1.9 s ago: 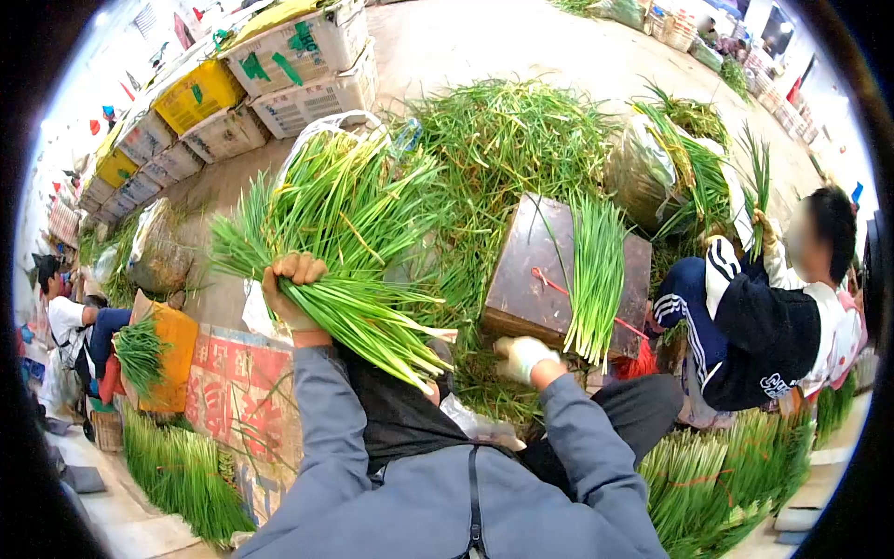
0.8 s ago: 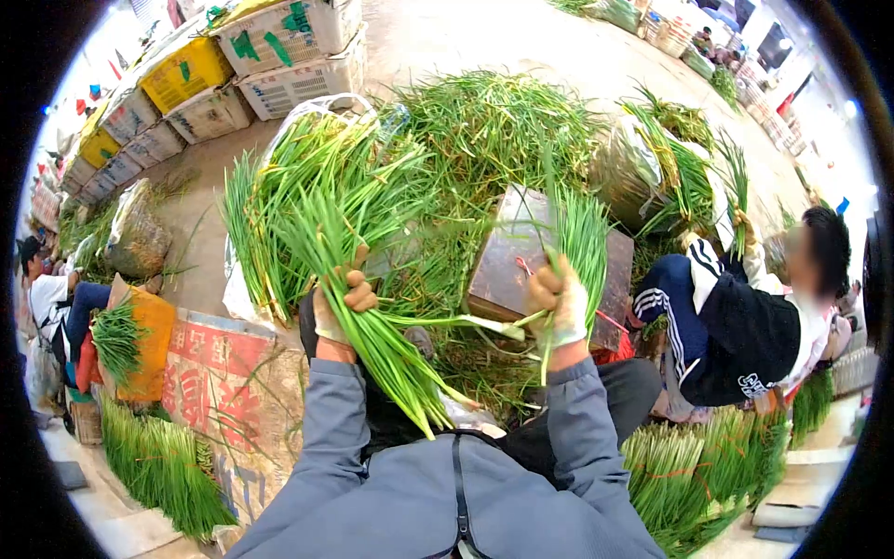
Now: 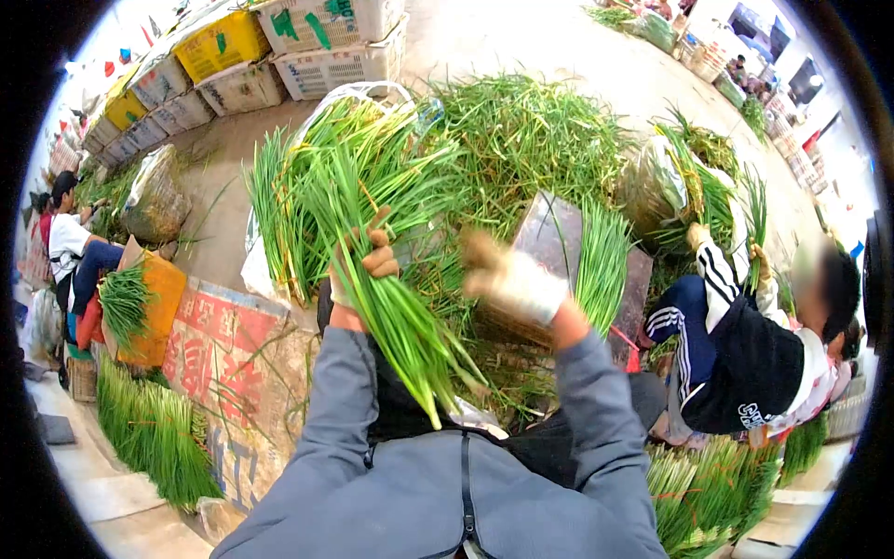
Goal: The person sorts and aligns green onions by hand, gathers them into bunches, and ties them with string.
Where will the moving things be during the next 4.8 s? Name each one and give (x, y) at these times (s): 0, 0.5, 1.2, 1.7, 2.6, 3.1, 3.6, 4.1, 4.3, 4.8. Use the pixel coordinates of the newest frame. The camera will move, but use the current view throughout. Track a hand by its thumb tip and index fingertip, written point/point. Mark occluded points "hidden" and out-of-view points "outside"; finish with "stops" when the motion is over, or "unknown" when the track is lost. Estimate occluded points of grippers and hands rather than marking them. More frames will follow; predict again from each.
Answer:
bunch of green onions: (381, 293) (464, 223) (506, 254) (535, 286) (518, 298) stops
withered yellow onion leaf: hidden hidden hidden hidden hidden (620, 307) (604, 248) (629, 199) hidden hidden
left hand: (352, 232)/(389, 210) (455, 162)/(474, 159) (517, 301)/(525, 302) (508, 314)/(526, 323) (496, 338)/(508, 341) (510, 342)/(514, 344) (511, 343)/(519, 340) (512, 358)/(517, 345) (511, 353)/(516, 344) (503, 329)/(518, 335)
right hand: (472, 280)/(481, 227) (462, 340)/(473, 303) (502, 316)/(522, 301) (514, 344)/(522, 336) (559, 309)/(559, 306) (653, 309)/(656, 300) (612, 254)/(610, 245) (659, 197)/(657, 189) (753, 212)/(746, 195) (534, 388)/(542, 377)

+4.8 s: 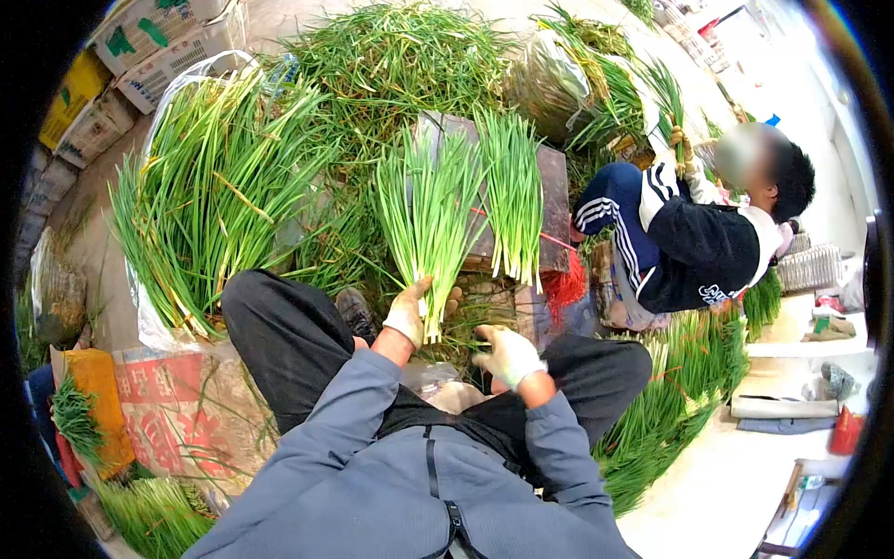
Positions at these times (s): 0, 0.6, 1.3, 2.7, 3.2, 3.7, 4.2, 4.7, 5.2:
left hand: (426, 277)/(445, 278) (424, 277)/(436, 275) (419, 274)/(441, 274) (414, 268)/(442, 270) (440, 290)/(441, 280) (425, 278)/(437, 277) (430, 288)/(438, 284) (434, 287)/(443, 284) (441, 296)/(439, 280)
right hand: (484, 333)/(487, 318) (456, 338)/(451, 339) (445, 303)/(448, 300) (509, 284)/(511, 271) (494, 323)/(504, 302) (457, 303)/(469, 294) (448, 295)/(454, 293) (453, 296)/(450, 295) (468, 245)/(476, 226)

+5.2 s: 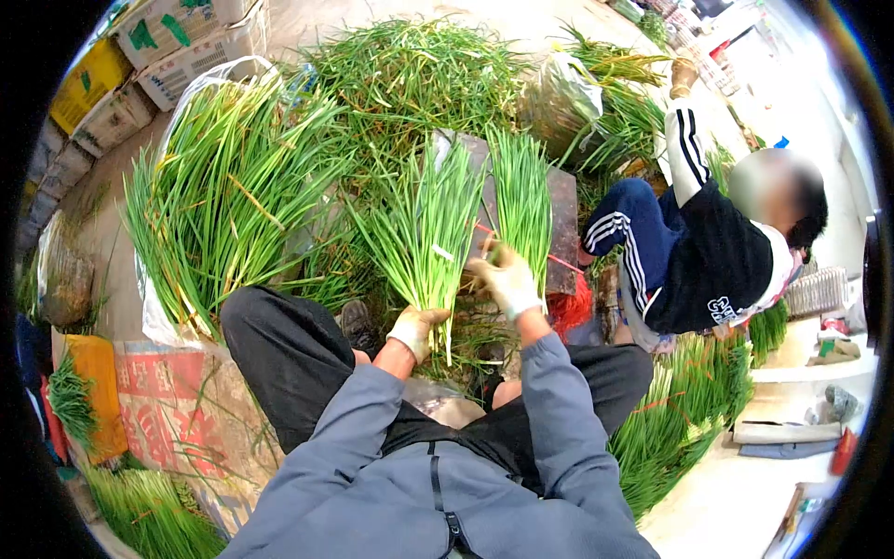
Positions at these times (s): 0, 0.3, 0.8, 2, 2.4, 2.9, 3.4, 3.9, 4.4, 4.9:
bunch of green onions: (427, 245) (425, 247) (426, 246) (424, 241) (415, 246) (436, 244) (539, 212) (381, 264) (348, 194) (395, 162)
left hand: (447, 312)/(446, 296) (441, 311)/(441, 297) (436, 298)/(448, 299) (433, 301)/(443, 298) (436, 302)/(441, 295) (449, 317)/(445, 295) (456, 304)/(448, 291) (430, 287)/(422, 278) (405, 239)/(387, 220) (424, 218)/(420, 202)
right hand: (475, 262)/(484, 244) (475, 239)/(478, 234) (449, 339)/(458, 343) (441, 293)/(444, 292) (482, 325)/(481, 322) (428, 306)/(460, 290) (506, 278)/(507, 275) (442, 342)/(442, 299) (430, 247)/(433, 232) (442, 155)/(432, 169)

